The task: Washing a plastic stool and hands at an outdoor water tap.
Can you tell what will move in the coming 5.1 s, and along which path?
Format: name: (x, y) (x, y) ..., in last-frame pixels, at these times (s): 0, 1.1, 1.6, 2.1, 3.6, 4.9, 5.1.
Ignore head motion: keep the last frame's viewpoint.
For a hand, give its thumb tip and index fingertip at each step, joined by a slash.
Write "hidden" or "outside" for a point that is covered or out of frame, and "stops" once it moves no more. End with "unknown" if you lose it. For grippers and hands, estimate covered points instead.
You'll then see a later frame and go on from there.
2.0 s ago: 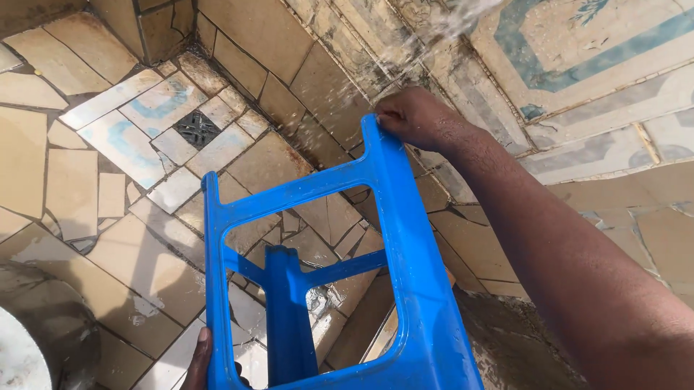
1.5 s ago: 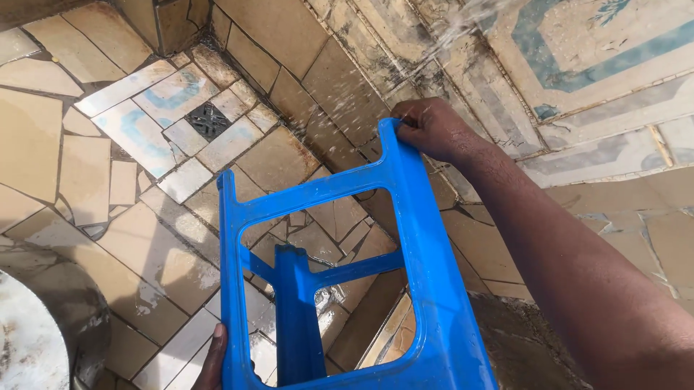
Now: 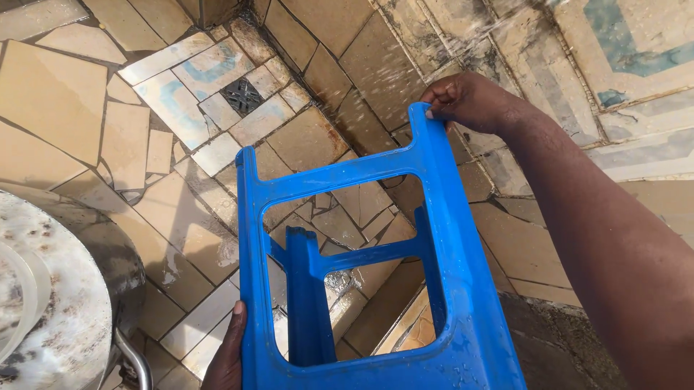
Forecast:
blue plastic stool: (374, 276) hidden hidden (346, 258) (365, 161) (358, 152) (358, 152)
right hand: (433, 117)/(421, 109) (500, 25)/(487, 23) (551, 1)/outside unknown

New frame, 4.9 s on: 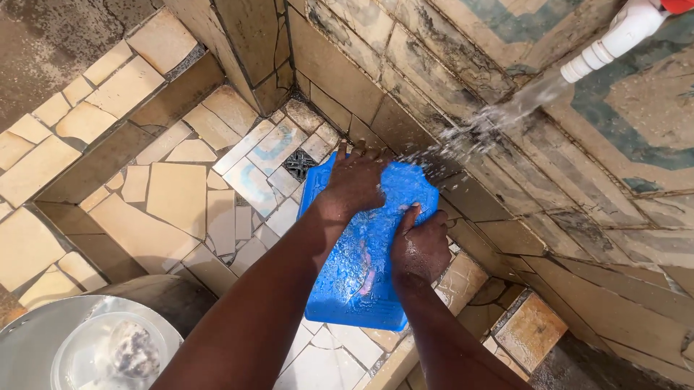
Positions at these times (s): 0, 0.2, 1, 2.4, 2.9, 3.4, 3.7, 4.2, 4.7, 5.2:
left hand: (372, 199)/(385, 156) (369, 232)/(354, 184) (386, 173)/(371, 148) (360, 254)/(347, 218) (358, 257)/(342, 222) (352, 260)/(339, 225) (351, 260)/(340, 224) (345, 263)/(335, 226) stops
right hand: (415, 204)/(430, 223) (413, 204)/(430, 224) (415, 204)/(427, 224) (406, 244)/(418, 247) (428, 213)/(421, 197) (400, 168)/(371, 163) (431, 188)/(405, 183) (470, 163)/(443, 157) (427, 165)/(398, 161) (508, 139)/(489, 121)

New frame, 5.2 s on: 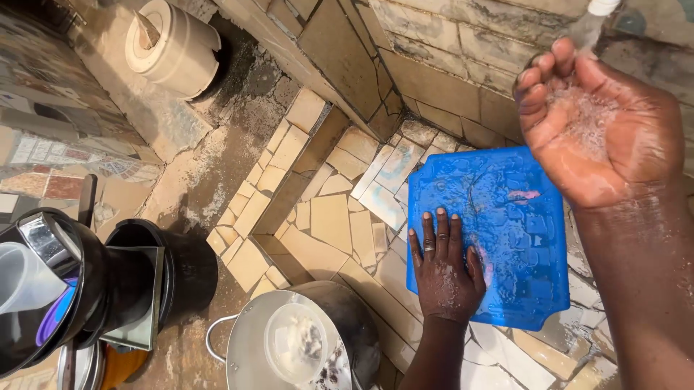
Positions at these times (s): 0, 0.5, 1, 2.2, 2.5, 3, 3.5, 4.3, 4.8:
clear round plastic container: (296, 342) (296, 342) (296, 342) (373, 240) (474, 153) (501, 155) stops
left hand: (466, 250)/(447, 218) (464, 262)/(449, 227) (453, 267)/(443, 232) (377, 313)/(379, 319) (454, 197)/(450, 210) (471, 198)/(460, 199) (467, 183)/(410, 167) (445, 233)/(414, 212) (443, 241)/(411, 219)
right hand: (585, 65)/(558, 56) (501, 178)/(480, 182) (485, 251)/(489, 226) (486, 234)/(491, 201) (482, 246)/(495, 213) (478, 256)/(495, 217) (476, 254)/(499, 216) (496, 246)/(498, 216) (523, 225)/(548, 240)

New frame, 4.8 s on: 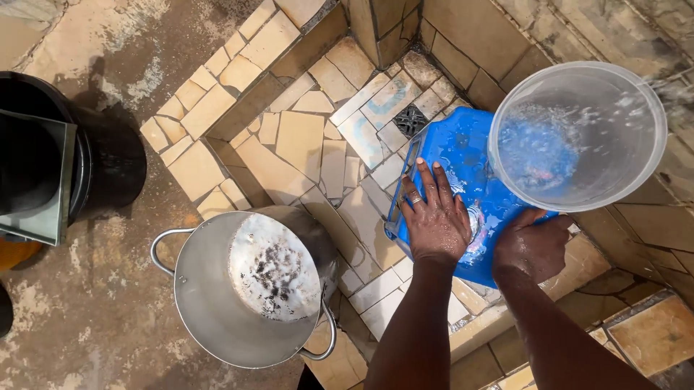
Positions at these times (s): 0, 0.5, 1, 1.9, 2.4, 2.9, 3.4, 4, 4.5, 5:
left hand: (456, 198)/(429, 164) (458, 201)/(431, 167) (454, 200)/(428, 165) (464, 184)/(439, 150) (467, 190)/(444, 157) (475, 194)/(449, 164) (474, 193)/(447, 165) (470, 191)/(443, 157) (465, 189)/(440, 154) (462, 193)/(439, 158)
right hand: (537, 202)/(548, 221) (540, 202)/(553, 224) (537, 201)/(552, 224) (533, 195)/(562, 209) (538, 198)/(564, 215) (549, 204)/(563, 219) (548, 203)/(558, 219) (538, 196)/(558, 211) (545, 190)/(556, 209) outside

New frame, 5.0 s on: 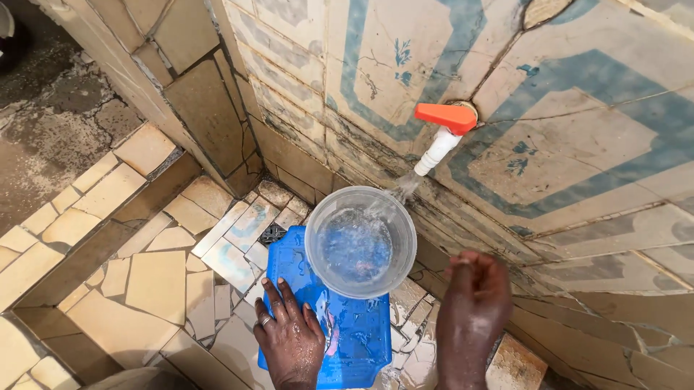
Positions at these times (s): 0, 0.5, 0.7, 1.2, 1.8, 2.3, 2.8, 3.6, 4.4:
orange tap handle: (447, 116) (439, 110) (437, 114) (445, 103) (454, 96) (449, 108) (440, 118) (427, 107) (429, 118)
left hand: (301, 310)/(275, 284) (303, 307)/(276, 282) (302, 310)/(274, 282) (302, 307)/(275, 283) (300, 304)/(274, 281) (290, 274)/(262, 249) (452, 97)/(448, 129) (452, 111)/(453, 127) (453, 127)/(432, 142)
right hand: (456, 272)/(457, 265) (440, 119)/(452, 98) (439, 127)/(446, 108) (444, 118)/(455, 105) (446, 107)/(460, 120) (454, 115)/(468, 112) (472, 140)/(454, 131) (466, 140)/(469, 143) (449, 159)/(471, 160)

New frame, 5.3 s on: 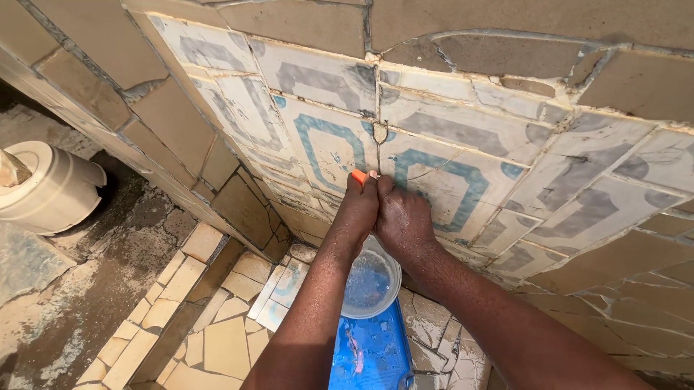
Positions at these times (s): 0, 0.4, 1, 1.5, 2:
left hand: (377, 175)/(380, 180) (370, 175)/(367, 177) (378, 170)/(384, 171) (370, 165)/(374, 169) (368, 170)/(362, 178)
right hand: (377, 205)/(389, 194) (371, 208)/(385, 197) (374, 202)/(389, 185) (374, 196)/(384, 181) (376, 203)/(387, 188)

